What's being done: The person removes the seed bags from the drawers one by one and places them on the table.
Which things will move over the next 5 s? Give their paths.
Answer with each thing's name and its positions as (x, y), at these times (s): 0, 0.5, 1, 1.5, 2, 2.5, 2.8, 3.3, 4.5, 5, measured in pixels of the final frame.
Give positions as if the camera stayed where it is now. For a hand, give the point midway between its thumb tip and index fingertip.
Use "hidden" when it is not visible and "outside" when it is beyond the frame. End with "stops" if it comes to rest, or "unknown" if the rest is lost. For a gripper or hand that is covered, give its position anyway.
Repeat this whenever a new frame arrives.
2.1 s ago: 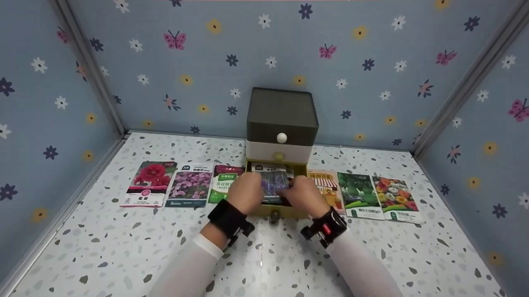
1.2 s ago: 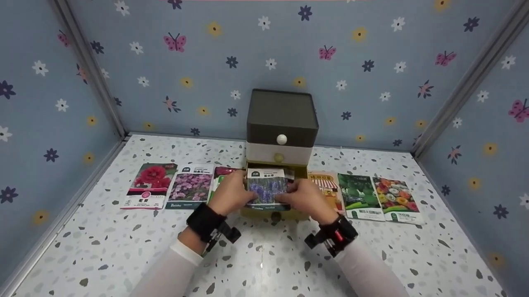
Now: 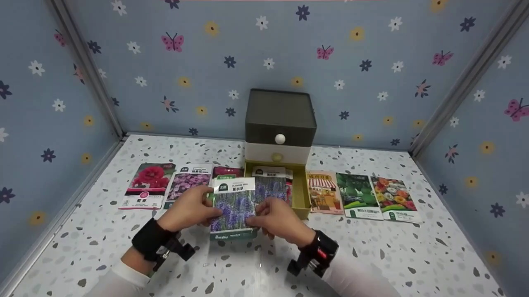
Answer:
lavender seed packet: (233, 208) (224, 216) (218, 222) (216, 230) (214, 235) (214, 236) (214, 237) (214, 238) (220, 252) (220, 252)
left hand: (213, 197) (204, 204) (199, 211) (196, 216) (197, 221) (197, 221) (197, 223) (196, 225) (229, 194) (252, 183)
right hand: (245, 214) (236, 224) (230, 231) (227, 239) (228, 245) (229, 245) (229, 246) (231, 243) (273, 185) (273, 186)

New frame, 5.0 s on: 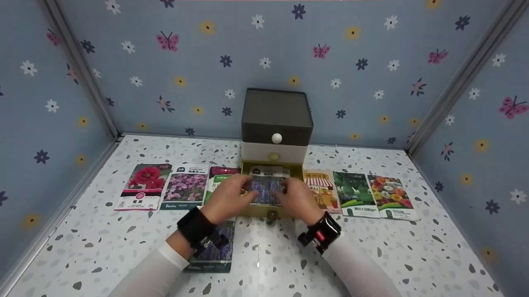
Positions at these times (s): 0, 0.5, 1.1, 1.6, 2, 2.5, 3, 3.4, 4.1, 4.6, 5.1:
left hand: (249, 183) (254, 188) (254, 193) (256, 194) (256, 196) (257, 196) (254, 197) (252, 193) (252, 177) (247, 181) (238, 185)

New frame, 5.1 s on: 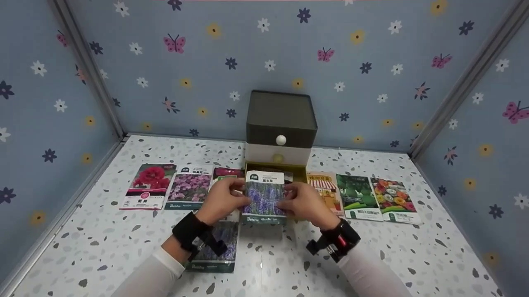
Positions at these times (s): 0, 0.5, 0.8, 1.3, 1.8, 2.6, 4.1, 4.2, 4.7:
lavender seed packet: (264, 196) (261, 205) (255, 210) (247, 223) (238, 236) (238, 249) (255, 250) stops
left hand: (242, 186) (237, 194) (231, 197) (225, 207) (217, 215) (217, 227) (237, 231) stops
right hand: (274, 193) (270, 202) (266, 205) (259, 216) (252, 228) (251, 243) (271, 245) stops

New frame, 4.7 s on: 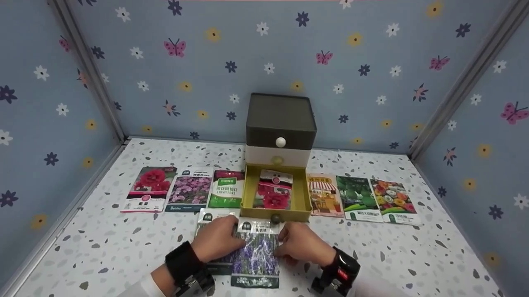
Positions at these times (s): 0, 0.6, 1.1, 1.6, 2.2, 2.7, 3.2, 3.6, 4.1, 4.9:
left hand: (237, 234) (237, 228) (245, 203) (254, 187) (258, 190) (260, 195) (261, 196) (261, 198) (261, 198) (256, 192)
right hand: (271, 246) (272, 242) (281, 210) (285, 192) (283, 188) (285, 192) (284, 197) (284, 202) (282, 201) (281, 187)

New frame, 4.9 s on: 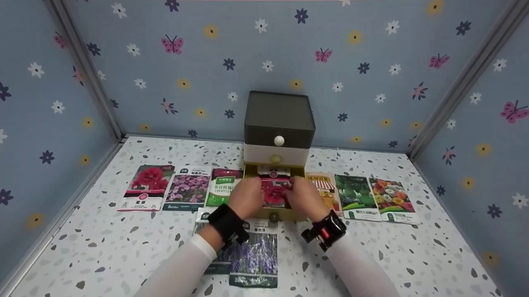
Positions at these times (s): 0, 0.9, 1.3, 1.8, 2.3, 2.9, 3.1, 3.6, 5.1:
red flower seed packet: (275, 187) (273, 190) (275, 193) (280, 203) (283, 209) (286, 217) (288, 222) (290, 231) (300, 253)
left hand: (254, 191) (252, 187) (254, 191) (257, 198) (260, 205) (264, 213) (266, 217) (267, 225) (278, 249)
right hand: (279, 186) (281, 189) (283, 193) (291, 195) (294, 201) (297, 211) (299, 215) (301, 220) (309, 240)

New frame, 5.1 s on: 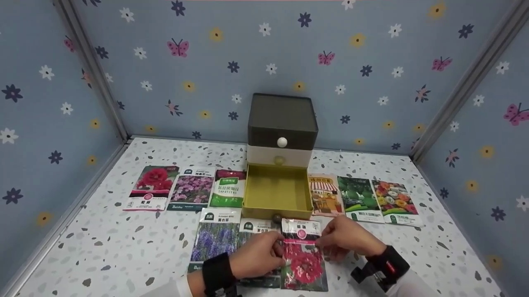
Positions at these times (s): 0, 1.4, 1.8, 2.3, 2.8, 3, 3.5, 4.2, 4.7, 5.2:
yellow-green drawer: (278, 193) (278, 193) (278, 193) (278, 193) (277, 193) (278, 193) (277, 192) (276, 192) (275, 185) (275, 179)
left hand: (280, 249) (257, 195) (249, 167) (247, 138) (251, 127) stops
right hand: (312, 241) (293, 227) (279, 218) (272, 219) (268, 219) (268, 218) (266, 218) (267, 215) (268, 202) (270, 190)

